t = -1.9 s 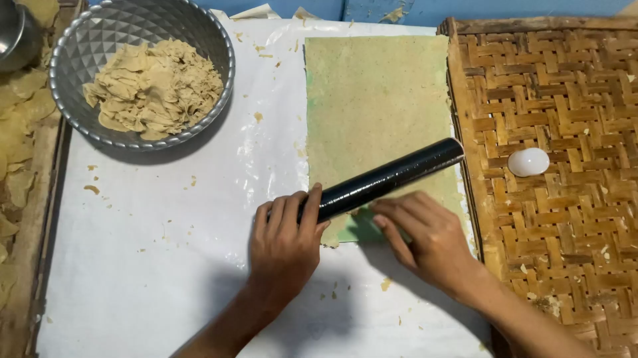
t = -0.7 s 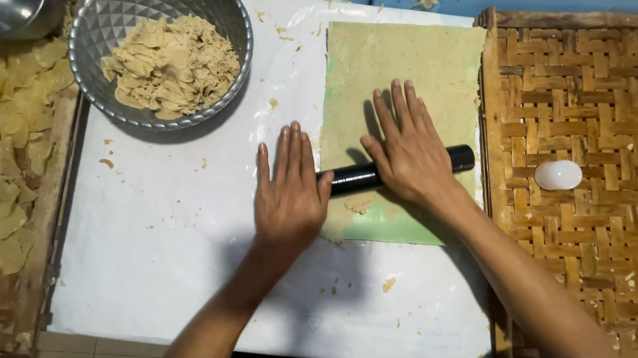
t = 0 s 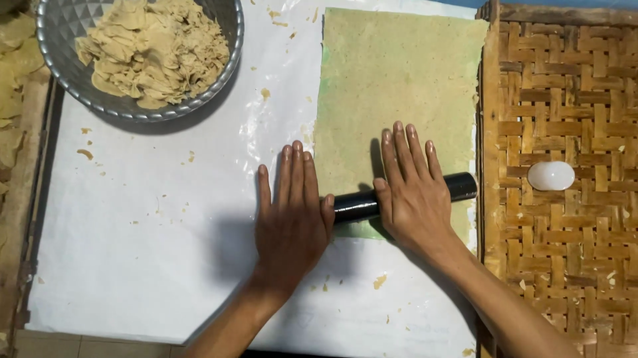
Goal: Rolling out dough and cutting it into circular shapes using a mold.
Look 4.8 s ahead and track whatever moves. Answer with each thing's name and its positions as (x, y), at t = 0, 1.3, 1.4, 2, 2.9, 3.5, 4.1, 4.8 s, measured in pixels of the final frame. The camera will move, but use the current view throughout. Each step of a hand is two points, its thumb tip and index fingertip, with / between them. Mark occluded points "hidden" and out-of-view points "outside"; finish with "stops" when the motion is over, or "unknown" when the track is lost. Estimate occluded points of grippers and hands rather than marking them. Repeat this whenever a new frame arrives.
black rolling pin: (371, 204) (389, 286) (389, 285) (388, 288) (380, 233) (372, 244) (366, 285) (376, 295)
left hand: (328, 197)/(306, 153) (348, 304)/(330, 283) (348, 305)/(330, 283) (349, 307)/(330, 284) (337, 247)/(330, 207) (332, 263)/(324, 221) (317, 294)/(312, 284) (318, 304)/(317, 297)
right hand: (377, 179)/(389, 132) (387, 269)/(373, 233) (391, 266)/(375, 232) (365, 238)/(355, 220) (389, 210)/(398, 202) (373, 256)/(396, 213) (391, 281)/(393, 258) (366, 296)/(350, 277)

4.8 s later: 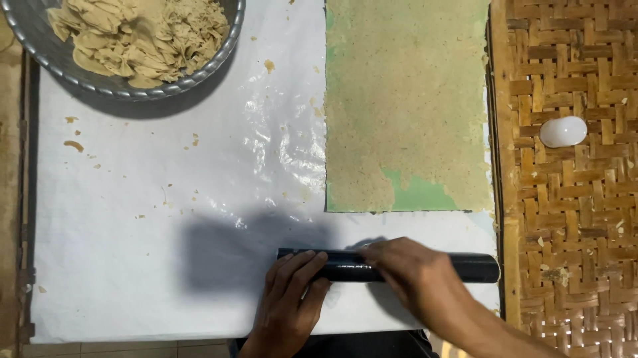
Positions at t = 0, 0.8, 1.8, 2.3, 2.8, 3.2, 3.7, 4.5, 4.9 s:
black rolling pin: (388, 266) (392, 274) (387, 263) (381, 265) (375, 270) (348, 152) (349, 194) (355, 141) (341, 137)
green sheet covered with thin dough: (408, 95) (408, 95) (408, 95) (408, 95) (389, 110) (391, 103) stops
left hand: (329, 282)/(328, 275) (331, 283)/(330, 284) (332, 279)/(325, 280) (350, 282)/(345, 250) (344, 280)/(347, 244) (312, 170)/(312, 135) (329, 226)/(313, 177) (305, 136)/(296, 129) (294, 89)/(289, 79)
right hand: (377, 269)/(360, 251) (381, 237)/(366, 237) (386, 176)/(383, 169) (401, 226)/(399, 187) (352, 240)/(350, 223) (364, 123)/(372, 124) (365, 205)/(369, 157) (196, 12)/(181, 4) outside

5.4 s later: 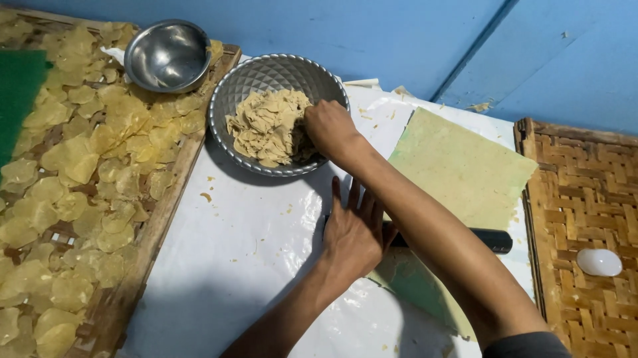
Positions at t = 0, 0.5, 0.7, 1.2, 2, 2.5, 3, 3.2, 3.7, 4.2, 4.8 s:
black rolling pin: (417, 236) (414, 237) (416, 238) (418, 238) (421, 239) (421, 239) (420, 239) (420, 239) (420, 241) (417, 251) (419, 253)
small pinch of dough: hidden hidden hidden (315, 108) (443, 286) (423, 269) (429, 275) (427, 278) (434, 285) stops
left hand: (393, 224)/(379, 184) (403, 226)/(379, 190) (398, 228)/(380, 193) (403, 227)/(380, 192) (404, 221)/(383, 189) (405, 221)/(384, 191) (405, 222)/(384, 191) (405, 222)/(383, 192) (402, 227)/(382, 194) (399, 247)/(384, 212) (402, 250)/(386, 216)
right hand: (314, 124)/(317, 130) (323, 125)/(325, 125) (315, 128)/(316, 131) (316, 113)/(315, 117) (420, 282)/(417, 275) (409, 280)/(403, 275) (415, 281)/(416, 274) (416, 279)/(412, 276) (421, 304)/(411, 272) (423, 306)/(415, 275) (427, 291)/(411, 275)

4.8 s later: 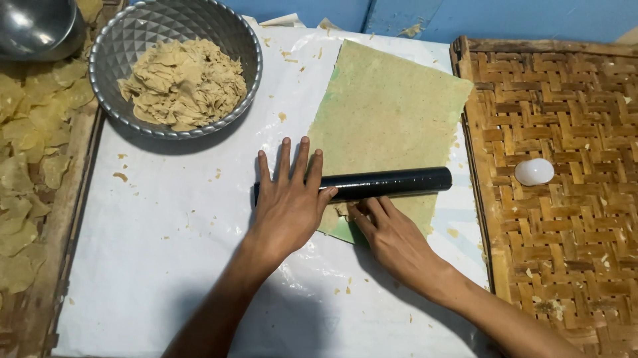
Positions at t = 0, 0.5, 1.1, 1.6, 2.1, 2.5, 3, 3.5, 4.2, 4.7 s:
black rolling pin: (354, 187) (369, 186) (364, 206) (368, 204) (373, 223) (373, 200) (372, 224) (373, 256) (372, 305) (377, 305)
left hand: (335, 187)/(318, 156) (315, 195)/(337, 169) (330, 187)/(318, 153) (337, 214)/(329, 176) (328, 232)/(330, 200) (349, 167)/(329, 130) (337, 211)/(322, 172) (332, 275)/(325, 235) (319, 315)/(303, 279) (317, 311)/(294, 265)
right hand: (365, 223)/(350, 210) (377, 158)/(378, 144) (368, 204)/(380, 165) (366, 221)/(367, 179) (379, 236)/(379, 203) (382, 179)/(386, 149) (381, 221)/(395, 185) (385, 290)/(397, 252) (357, 317)/(360, 278) (322, 321)/(303, 285)

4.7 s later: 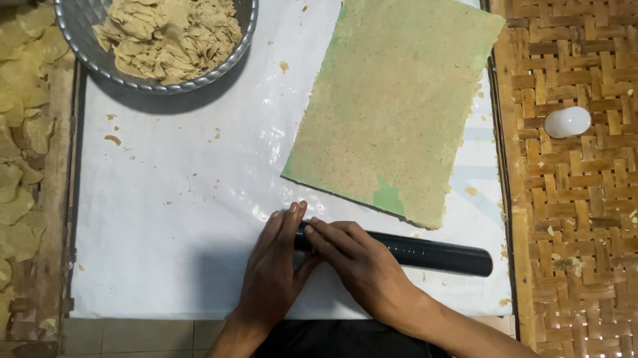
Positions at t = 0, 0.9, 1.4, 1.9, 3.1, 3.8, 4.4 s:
black rolling pin: (385, 249) (387, 247) (390, 182) (393, 154) (386, 223) (355, 255) (337, 252)
left hand: (323, 255)/(298, 210) (349, 256)/(351, 218) (358, 189)/(358, 156) (375, 133)/(352, 87) (350, 253)/(344, 218) (302, 262)/(307, 233) (292, 261)/(290, 228)
right hand: (328, 264)/(307, 229) (399, 204)/(383, 169) (409, 166)/(413, 150) (417, 101)/(430, 77) (405, 254)/(414, 211) (417, 243)/(451, 210) (440, 236)/(449, 207)

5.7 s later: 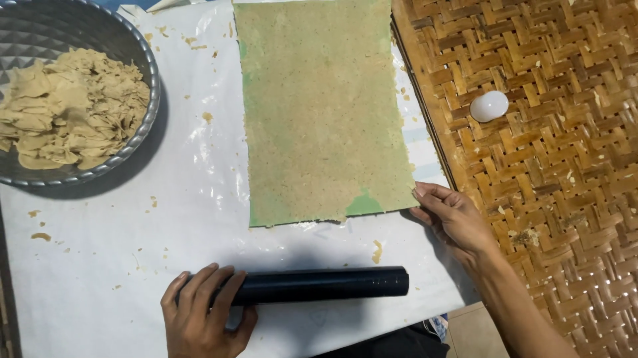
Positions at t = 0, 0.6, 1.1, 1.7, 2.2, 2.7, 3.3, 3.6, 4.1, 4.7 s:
right hand: (422, 195)/(414, 189) (419, 192)/(408, 188) (413, 177)/(405, 176) (415, 121)/(404, 135) (423, 122)/(410, 126) (362, 199)/(347, 182) (351, 190)/(338, 175) (353, 185)/(347, 178) (350, 192)/(353, 182) (353, 189)/(354, 177)

